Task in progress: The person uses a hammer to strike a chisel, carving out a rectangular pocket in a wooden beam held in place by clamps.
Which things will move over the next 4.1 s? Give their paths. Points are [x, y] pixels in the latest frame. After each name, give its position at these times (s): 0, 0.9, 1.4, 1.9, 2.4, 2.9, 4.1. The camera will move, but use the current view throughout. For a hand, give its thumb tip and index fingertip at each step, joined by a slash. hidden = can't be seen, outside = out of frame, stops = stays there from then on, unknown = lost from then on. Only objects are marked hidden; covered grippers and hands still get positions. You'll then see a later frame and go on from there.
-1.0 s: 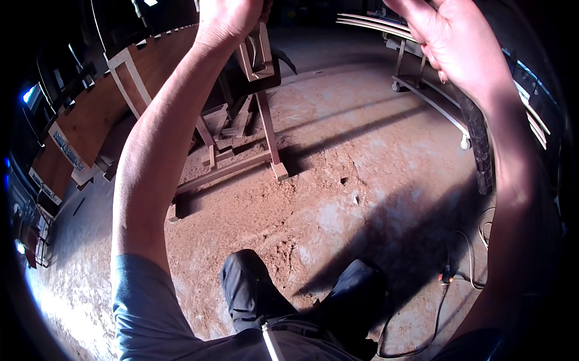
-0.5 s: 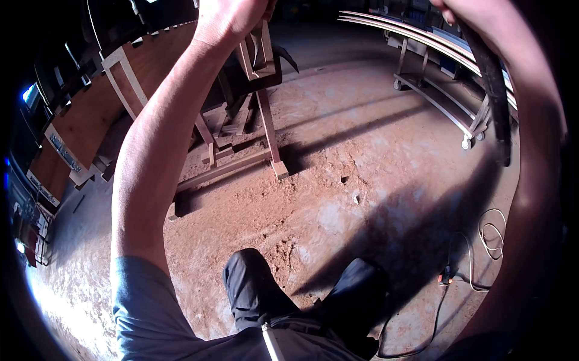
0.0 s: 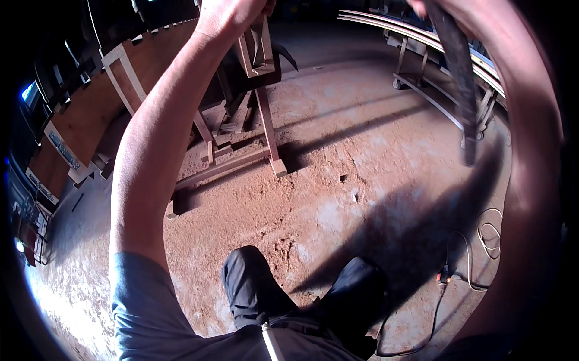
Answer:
claw hammer with black handle: [451, 41] [489, 90] [466, 111] [441, 45] [502, 68] [468, 46] [465, 93]
chisel with wooden handle: [254, 32] [264, 31] [263, 30] [249, 28] [258, 27] [267, 29] [255, 23]

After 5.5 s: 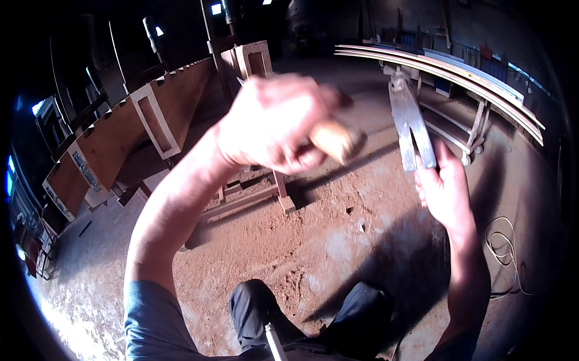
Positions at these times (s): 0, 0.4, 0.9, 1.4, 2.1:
claw hammer with black handle: [416, 144] [400, 209] [357, 238] [349, 219] [361, 251]
chisel with wooden handle: [312, 126] [286, 113] [272, 113] [271, 116] [272, 129]
left hand: [327, 120]/[332, 101] [315, 155]/[323, 151] [291, 157]/[297, 154] [290, 159]/[295, 154] [305, 180]/[298, 177]
right hand: [410, 159]/[409, 145] [397, 218]/[394, 208] [348, 248]/[360, 233] [340, 229]/[348, 211] [355, 255]/[365, 244]

